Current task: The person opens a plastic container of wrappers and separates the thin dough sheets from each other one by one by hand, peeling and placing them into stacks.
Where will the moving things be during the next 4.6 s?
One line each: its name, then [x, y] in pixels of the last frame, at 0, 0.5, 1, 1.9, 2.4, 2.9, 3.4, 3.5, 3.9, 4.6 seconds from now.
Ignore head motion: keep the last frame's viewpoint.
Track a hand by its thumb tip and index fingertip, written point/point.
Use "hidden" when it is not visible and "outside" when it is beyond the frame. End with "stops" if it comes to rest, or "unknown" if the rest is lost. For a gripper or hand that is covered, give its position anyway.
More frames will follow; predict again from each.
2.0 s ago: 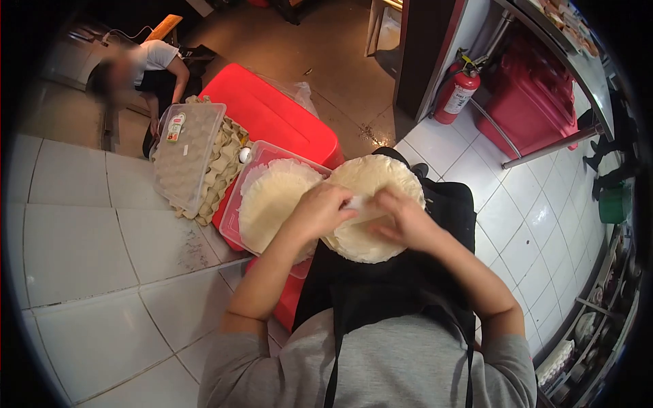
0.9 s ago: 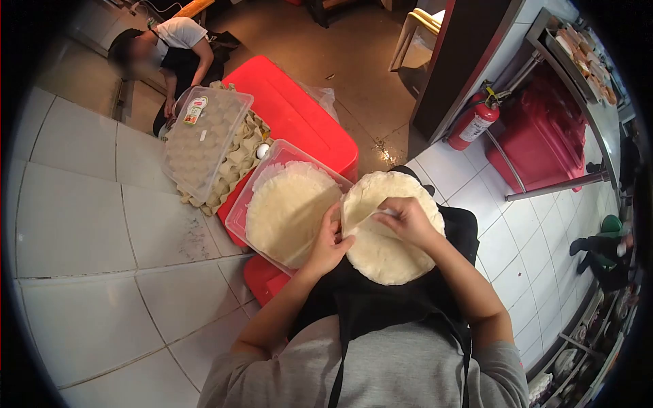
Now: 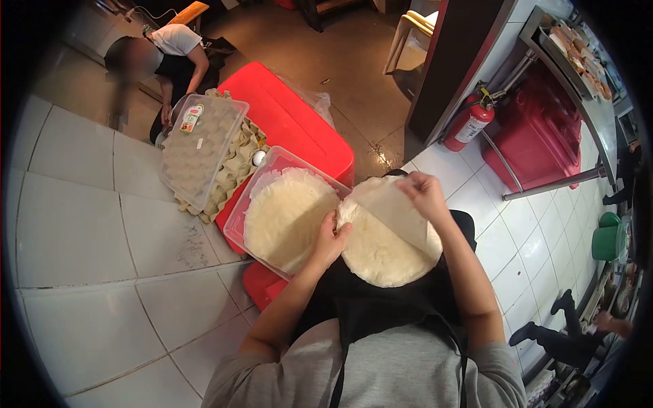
thin round dough wrapper: [396, 209] [409, 208] [412, 206] [471, 227] [497, 226] [321, 221] [274, 184] [286, 202] [293, 220] hidden
left hand: [350, 224]/[342, 209] [382, 220]/[373, 189] unknown
right hand: [398, 184]/[402, 188] [408, 180]/[415, 162] [400, 173]/[402, 168] [516, 214]/[518, 217] [492, 216]/[492, 217] [420, 192]/[420, 181] [418, 226]/[417, 219] stops

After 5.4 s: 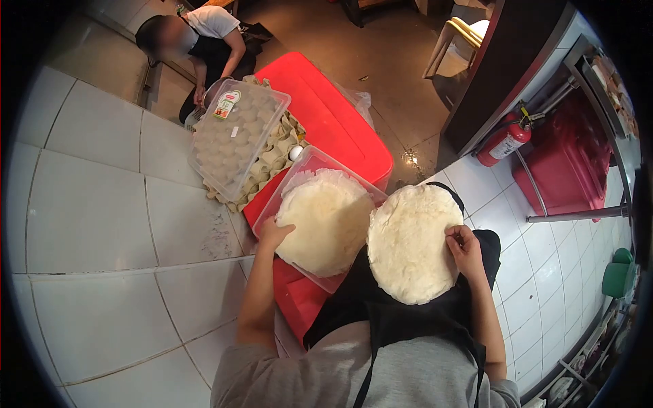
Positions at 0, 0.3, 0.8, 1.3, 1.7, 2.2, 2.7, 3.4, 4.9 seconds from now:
thick stack of round dough wrappers: [414, 244] [414, 245] [414, 244] [414, 245] [415, 244] [419, 243] [419, 243] [416, 244] [442, 240]
loose pile of round dough wrappers: [323, 223] [326, 223] [325, 224] [317, 233] [322, 224] [268, 239] [316, 208] [325, 219] [354, 228]
left hand: [294, 228]/[281, 217] [301, 241]/[302, 234] [302, 251]/[313, 239] [286, 236]/[289, 223] [292, 233]/[289, 221] [239, 255]/[238, 239] [277, 222]/[274, 205] [317, 222]/[300, 197] [431, 258]/[429, 259]
right hand: [448, 240]/[449, 234] [448, 239]/[449, 234] [448, 238]/[450, 234] [448, 239]/[449, 235] [446, 226]/[446, 218] [360, 221]/[352, 205] [402, 204]/[397, 197] [416, 222]/[414, 216] [448, 265]/[463, 236]

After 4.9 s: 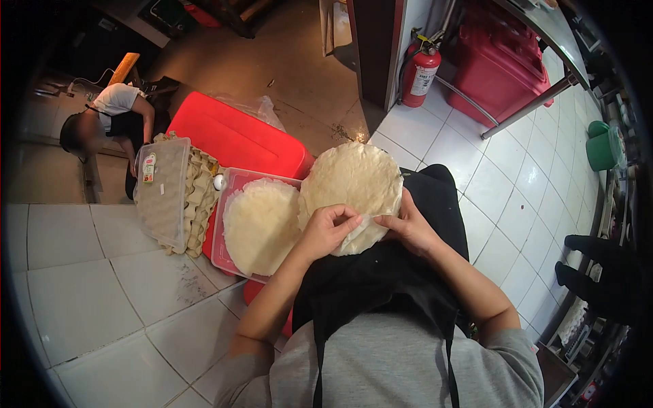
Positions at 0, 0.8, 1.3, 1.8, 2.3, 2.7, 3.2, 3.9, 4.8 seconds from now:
thick stack of round dough wrappers: [352, 197] [348, 195] [349, 195] [355, 203] [357, 209] [361, 214] [365, 219] [358, 240] [358, 240]
thin round dough wrapper: [352, 194] [351, 190] [349, 183] [355, 179] [356, 180] [358, 182] [313, 184] [271, 197] [342, 196]
left hand: [358, 219]/[359, 221] [366, 203]/[365, 208] [375, 201]/[369, 191] [376, 204]/[367, 203] [376, 203]/[373, 197] [361, 190]/[357, 185] [282, 159]/[282, 164] [294, 159]/[297, 158] [384, 229]/[381, 214]
right hand: [376, 218]/[387, 182] [380, 212]/[386, 181] [381, 198]/[384, 183] [383, 214]/[388, 191] [389, 218]/[398, 193] [387, 217]/[398, 191] [395, 227]/[401, 202] [391, 205]/[383, 188] [394, 217]/[389, 200]

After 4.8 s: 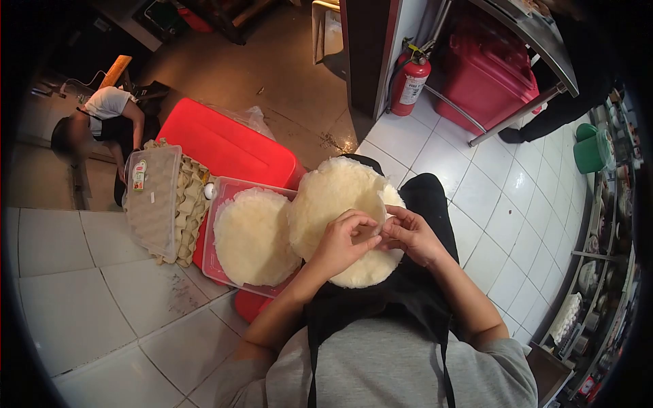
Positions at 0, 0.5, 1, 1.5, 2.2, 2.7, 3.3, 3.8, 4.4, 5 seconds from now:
thin round dough wrapper: [335, 206] [335, 205] [335, 204] [333, 199] [328, 202] [329, 194] [330, 209] [329, 217] [331, 214] [313, 209]
thin round dough wrapper: hidden hidden [375, 217] [372, 223] [362, 216] [361, 200] [358, 221] [373, 214] [374, 231] [361, 217]
left hand: [377, 238]/[373, 224] [372, 227]/[371, 225] [358, 218]/[358, 220] [369, 209]/[356, 218] [356, 197]/[350, 192] [327, 196]/[325, 201] [341, 186]/[339, 190] [315, 192]/[310, 190] [340, 180]/[338, 185] [311, 176]/[315, 171]
right hand: [386, 227]/[381, 210] [379, 225]/[381, 206] [381, 214]/[383, 201] [370, 215]/[374, 196] [370, 225]/[364, 199] [381, 211]/[365, 186] [372, 216]/[353, 202] [385, 194]/[374, 179] [362, 199]/[350, 190] [366, 211]/[351, 206]

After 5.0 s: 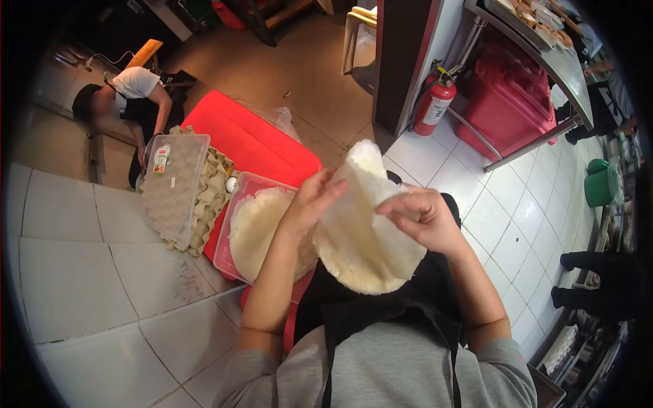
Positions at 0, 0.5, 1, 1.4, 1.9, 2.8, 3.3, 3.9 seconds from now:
thin round dough wrapper: [344, 212] [356, 214] [348, 204] [355, 216] [341, 210] [320, 212] [328, 205] [299, 205]
thin round dough wrapper: [391, 224] [394, 217] [402, 200] [396, 219] [414, 207] [406, 200] [390, 192] [405, 203]
left hand: [347, 181]/[349, 176] [370, 192]/[361, 194] [340, 202]/[345, 185] [367, 190]/[353, 193] [330, 194]/[334, 186] [316, 184]/[308, 181] [337, 181]/[330, 177] [256, 167]/[255, 170]
right hand: [396, 219]/[384, 213] [383, 197]/[400, 182] [408, 197]/[412, 204] [394, 206]/[387, 185] [407, 199]/[399, 187] [420, 176]/[424, 188] [405, 193]/[412, 174] [425, 194]/[426, 181]

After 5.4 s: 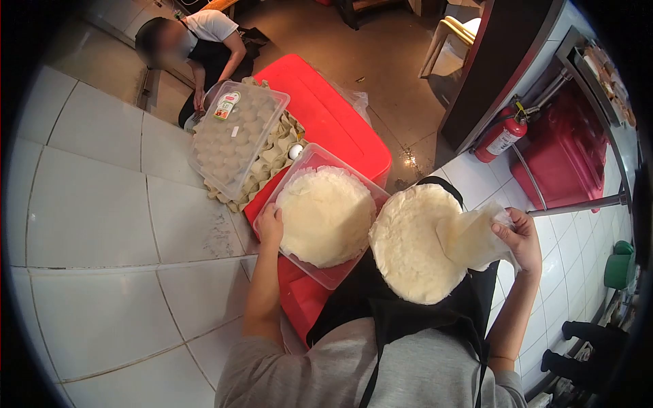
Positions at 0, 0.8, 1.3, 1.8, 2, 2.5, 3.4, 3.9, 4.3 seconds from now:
loose pile of round dough wrappers: [325, 217] [330, 219] [329, 220] [325, 224] [334, 228] [328, 218] stops
left hand: [281, 209]/[273, 202] [285, 223]/[283, 222] [290, 226]/[288, 224] [313, 233]/[322, 212] [314, 230]/[327, 203] [289, 224]/[292, 202] [302, 219]/[297, 202] [299, 228]/[293, 216] [294, 225]/[277, 215]
right hand: [493, 227]/[495, 223] [492, 231]/[494, 227] [490, 230]/[492, 227] [490, 229]/[491, 228] [491, 230]/[491, 228] [489, 233]/[488, 231] stops

